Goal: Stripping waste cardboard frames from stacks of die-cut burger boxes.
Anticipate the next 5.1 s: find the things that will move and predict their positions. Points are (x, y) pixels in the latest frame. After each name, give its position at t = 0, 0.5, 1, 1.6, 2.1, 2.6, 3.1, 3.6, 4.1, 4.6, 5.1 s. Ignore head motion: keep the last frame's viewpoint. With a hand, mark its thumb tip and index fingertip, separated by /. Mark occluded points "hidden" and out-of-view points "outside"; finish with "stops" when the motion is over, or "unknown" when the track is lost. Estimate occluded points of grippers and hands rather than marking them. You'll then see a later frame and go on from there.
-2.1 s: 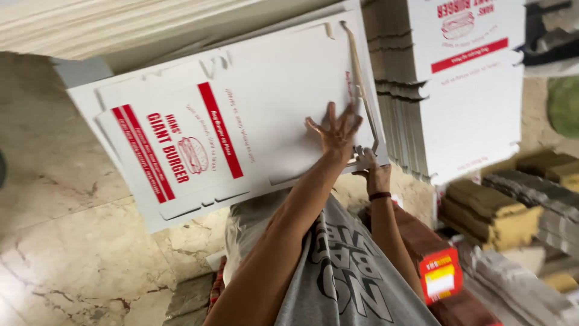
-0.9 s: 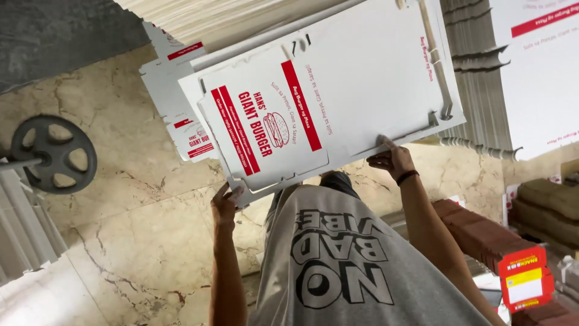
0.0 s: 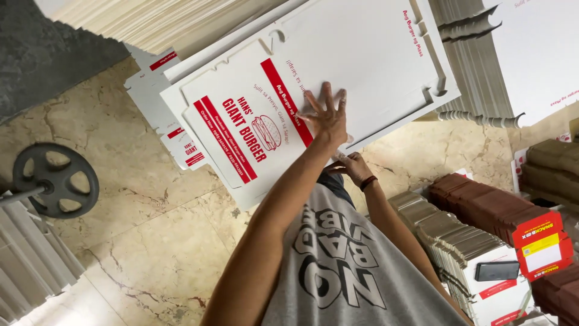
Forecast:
white cardboard waste frames: (312, 89) (314, 89) (318, 90) (319, 89) (308, 97) (312, 91) (310, 99) (320, 94) (326, 83) (305, 103) (307, 98)
left hand: (340, 134)/(343, 93) (327, 139)/(338, 100) (323, 143)/(340, 102) (333, 144)/(349, 141) (318, 136)/(340, 106) (311, 132)/(344, 103) (317, 135)/(342, 105) (205, 110)/(176, 84) (189, 111)/(188, 98) (208, 127)/(176, 127) (239, 183)/(243, 191)
right hand: (334, 153)/(345, 169) (344, 140)/(334, 154) (342, 143)/(347, 166) (338, 146)/(338, 159) (338, 145)/(335, 154) (337, 143)/(334, 158) (341, 144)/(338, 164) (432, 114)/(445, 113) (427, 53)/(434, 52) (425, 32)/(430, 43) (423, 34)/(432, 35)

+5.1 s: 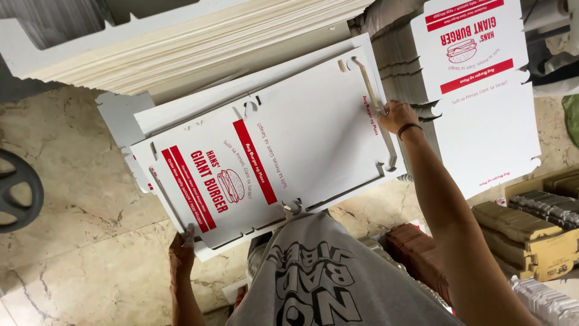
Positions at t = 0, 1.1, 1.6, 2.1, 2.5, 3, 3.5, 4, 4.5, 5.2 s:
white cardboard waste frames: (270, 152) (283, 152) (286, 149) (307, 176) (306, 131) (291, 112) outside outside outside outside
left hand: (191, 226)/(194, 234) (109, 234)/(96, 225) (2, 281)/outside (86, 267)/(81, 262) (46, 284)/(29, 271) outside outside outside outside outside
right hand: (376, 112)/(384, 114) (405, 80)/(406, 81) (438, 38)/(445, 49) (437, 74)/(435, 79) (463, 39)/(461, 48) outside outside outside outside outside

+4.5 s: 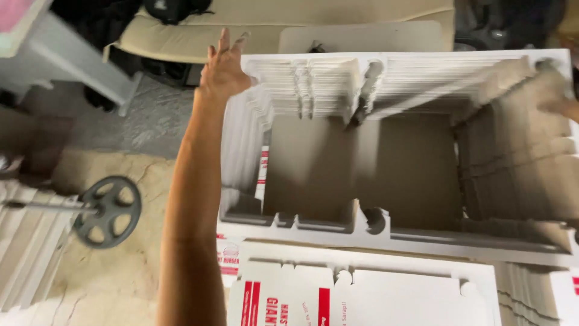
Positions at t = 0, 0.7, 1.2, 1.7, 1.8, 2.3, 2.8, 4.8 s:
white cardboard waste frames: (394, 152) (369, 150) (369, 169) stops
die-cut burger box blanks: (357, 299) (357, 299) (357, 299) outside outside outside outside outside
left hand: (253, 83)/(242, 38) (249, 71)/(247, 57) (215, 234)/(186, 238) outside/(216, 323) outside/(215, 324) outside outside outside
right hand: (544, 97)/(559, 55) (549, 60)/(558, 66) outside outside outside outside outside outside

